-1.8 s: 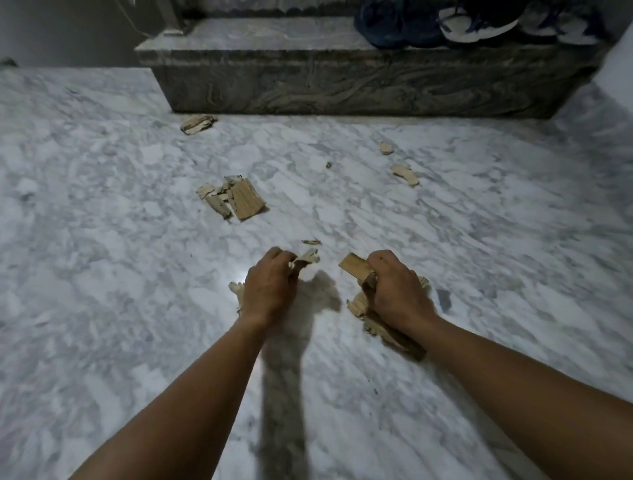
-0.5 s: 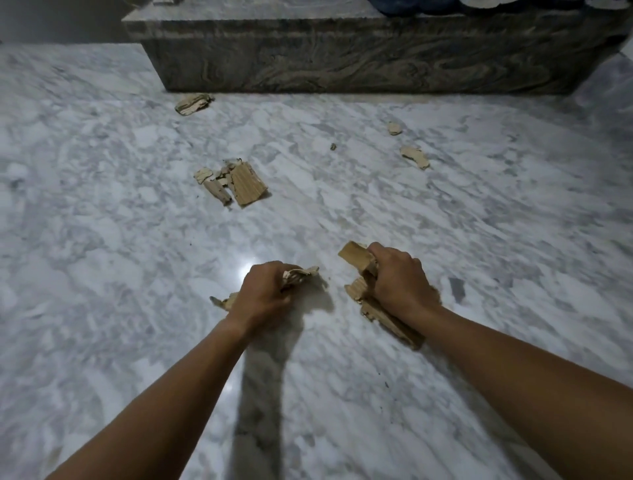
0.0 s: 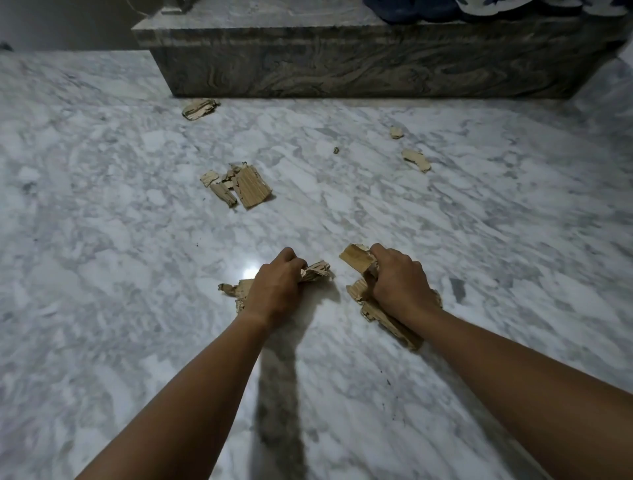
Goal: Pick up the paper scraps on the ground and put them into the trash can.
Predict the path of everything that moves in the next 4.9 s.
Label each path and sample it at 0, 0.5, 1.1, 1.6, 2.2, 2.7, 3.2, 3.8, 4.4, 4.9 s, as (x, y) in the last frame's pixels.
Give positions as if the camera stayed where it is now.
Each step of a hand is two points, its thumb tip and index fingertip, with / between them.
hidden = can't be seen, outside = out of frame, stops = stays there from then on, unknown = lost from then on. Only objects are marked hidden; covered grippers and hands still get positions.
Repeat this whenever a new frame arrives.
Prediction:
bunch of crumpled cardboard scraps: (282, 280) (240, 178) (239, 165) (285, 176) (345, 145) (349, 158) (350, 175) (355, 140) (328, 138) (356, 151)
bunch of flat cardboard strips: (376, 300) (361, 218) (302, 191) (327, 185) (396, 165) (427, 166) (392, 202) (393, 187) (392, 191) (391, 196)
pile of torn cardboard pieces: (239, 185) (239, 185) (239, 185) (291, 193) (353, 158) (349, 174) (352, 194) (355, 156) (331, 159) (360, 172)
small round cardboard scrap: (397, 132) (397, 132) (397, 132) (397, 132) (414, 126) (431, 120) hidden hidden hidden hidden
left hand: (307, 279)/(307, 274) (239, 191)/(241, 197) (244, 171)/(238, 165) (287, 183)/(280, 183) (341, 152)/(332, 150) (337, 167)/(335, 166) (345, 185)/(340, 191) (345, 147)/(347, 148) (318, 154)/(319, 156) (345, 165)/(346, 169)
right hand: (378, 275)/(370, 262) (342, 180)/(350, 174) (286, 156)/(290, 155) (316, 146)/(323, 150) (389, 130)/(395, 129) (423, 124)/(431, 133) (387, 166)/(388, 159) (392, 159)/(397, 148) (387, 151)/(394, 156) (387, 156)/(392, 158)

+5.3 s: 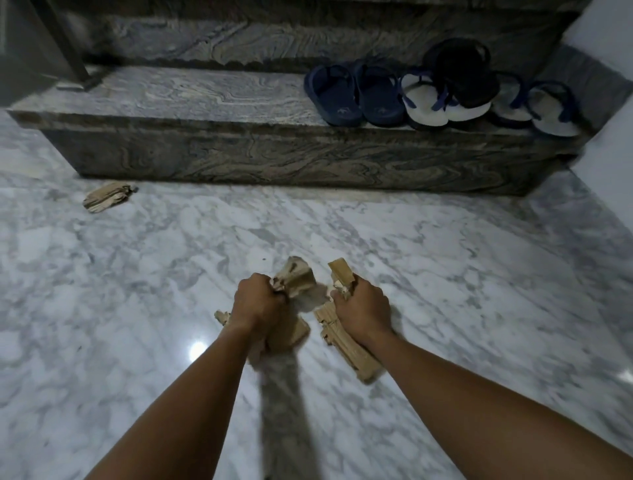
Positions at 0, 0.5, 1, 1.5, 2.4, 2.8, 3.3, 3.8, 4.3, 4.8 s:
bunch of crumpled cardboard scraps: (290, 280) (289, 279) (271, 279) outside hidden hidden hidden hidden hidden hidden
bunch of flat cardboard strips: (344, 329) (343, 328) (338, 331) outside hidden hidden hidden hidden hidden hidden
pile of torn cardboard pieces: (286, 332) (292, 326) (270, 334) outside hidden hidden hidden hidden hidden hidden
folded cardboard wad: (109, 196) (109, 196) (109, 196) (109, 196) (109, 196) (109, 196) (109, 196) (109, 196) (114, 184) (111, 266)
left hand: (281, 296)/(276, 304) (280, 299)/(279, 304) (264, 300)/(260, 306) outside unknown
right hand: (333, 289)/(339, 285) (334, 288)/(341, 286) (326, 295)/(337, 290) outside unknown

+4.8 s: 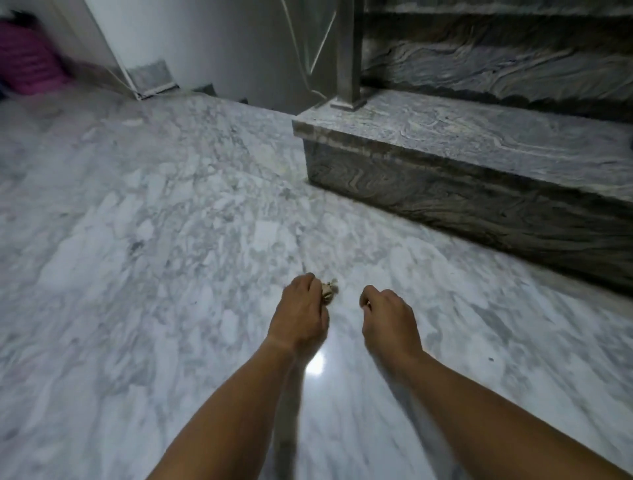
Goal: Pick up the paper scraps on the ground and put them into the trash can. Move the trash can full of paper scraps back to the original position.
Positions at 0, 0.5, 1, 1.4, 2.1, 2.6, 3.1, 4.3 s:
folded cardboard wad: (326, 292) (257, 372) (260, 368) outside hidden hidden hidden hidden
pink trash can with black liner: outside outside outside outside outside outside outside (72, 69)
left hand: (323, 300)/(325, 299) (273, 376)/(276, 377) (252, 387)/(260, 386) outside unknown
right hand: (376, 312)/(365, 310) (326, 344)/(313, 344) (326, 367)/(314, 373) outside unknown

